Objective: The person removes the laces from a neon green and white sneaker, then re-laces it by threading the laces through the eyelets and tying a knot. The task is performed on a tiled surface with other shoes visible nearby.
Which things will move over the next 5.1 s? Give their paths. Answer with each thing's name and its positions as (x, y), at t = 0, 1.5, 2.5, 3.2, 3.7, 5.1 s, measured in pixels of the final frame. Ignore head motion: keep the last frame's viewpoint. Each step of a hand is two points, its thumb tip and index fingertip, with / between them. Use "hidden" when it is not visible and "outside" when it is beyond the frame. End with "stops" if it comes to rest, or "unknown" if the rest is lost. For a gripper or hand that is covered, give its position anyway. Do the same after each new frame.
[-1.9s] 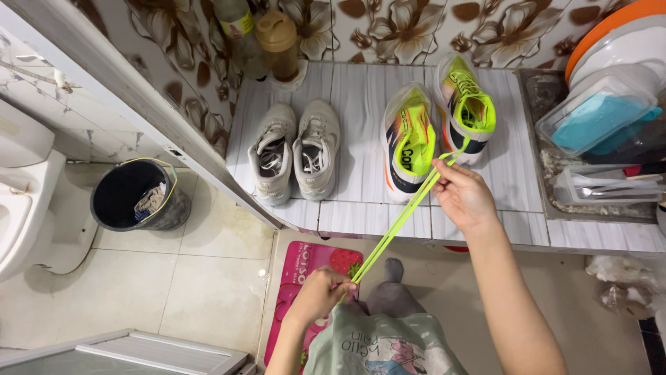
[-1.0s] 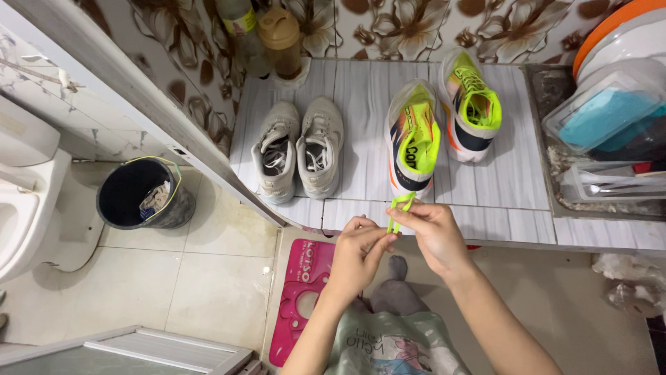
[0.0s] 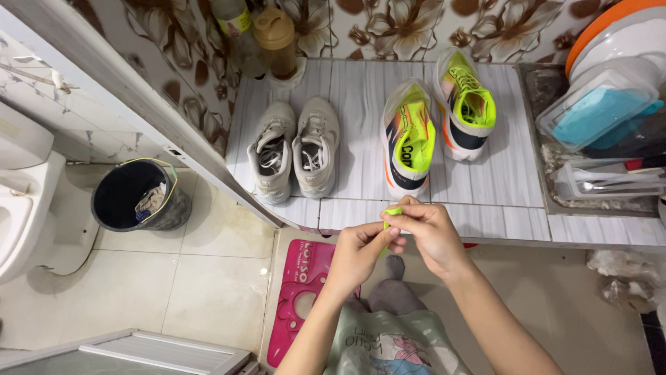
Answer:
neon green shoelace: (390, 219) (384, 262) (378, 279) (378, 277) (381, 272) (380, 250)
left hand: (393, 231)/(402, 231) (392, 257)/(406, 261) (391, 272)/(402, 277) (393, 271)/(403, 276) (394, 272)/(405, 278) (380, 246)/(375, 230)
right hand: (389, 216)/(382, 221) (407, 241)/(396, 225) (420, 259)/(405, 246) (404, 249)/(404, 254) (399, 261)/(394, 259) (385, 237)/(388, 241)

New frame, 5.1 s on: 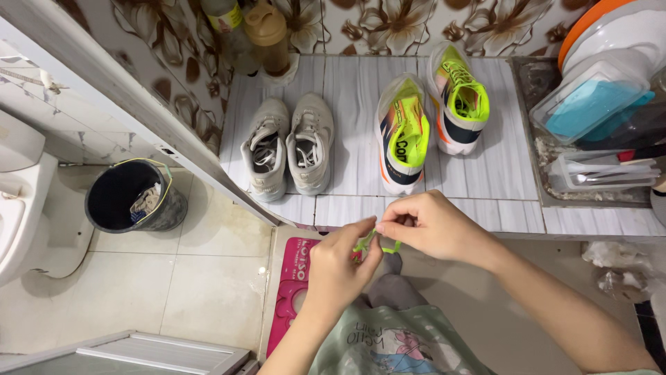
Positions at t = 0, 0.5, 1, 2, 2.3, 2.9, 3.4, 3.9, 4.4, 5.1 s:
neon green shoelace: (377, 244) (383, 243) (397, 194) (480, 97) (472, 95) (473, 85) (449, 101) (446, 109) (446, 113) (445, 117)
neon green and white sneaker: (402, 134) (402, 134) (402, 134) (402, 134) (402, 134) (402, 134) (402, 134) (420, 135) stops
left hand: (376, 240)/(371, 224) (371, 240)/(381, 245) (308, 241)/(317, 252) (422, 104)/(429, 111) (470, 76)/(467, 84) (437, 82)/(433, 89) (447, 81)/(441, 87) (428, 101)/(427, 95) stops
right hand: (381, 231)/(384, 235) (388, 223)/(388, 232) (480, 155)/(477, 160) (519, 84)/(515, 88) (484, 88)/(488, 94) (511, 75)/(510, 79) (452, 92)/(450, 96) (452, 100)/(454, 102) (445, 101)/(450, 102) (437, 104)/(438, 107)

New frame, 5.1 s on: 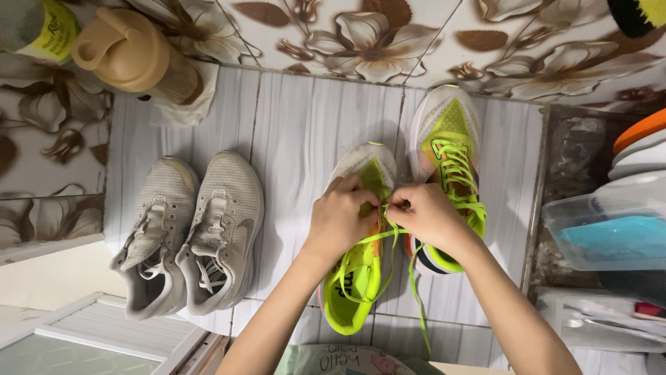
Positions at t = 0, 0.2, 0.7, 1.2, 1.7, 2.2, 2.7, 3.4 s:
neon green shoelace: (393, 233) (393, 232) (385, 235) (384, 244) (381, 244) (378, 244) (379, 250) (377, 256)
left hand: (374, 213)/(374, 206) (366, 209)/(364, 205) (360, 212)/(356, 208) (346, 218)/(343, 212) (356, 224)/(339, 208) (338, 222)/(338, 210) (335, 219)/(337, 208) (337, 224)/(335, 211)
right hand: (387, 211)/(391, 207) (393, 215)/(395, 210) (379, 262)/(388, 256) (393, 243)/(399, 241) (369, 211)/(376, 218) (355, 213)/(364, 212) (346, 211)/(360, 219) (346, 211)/(356, 220)

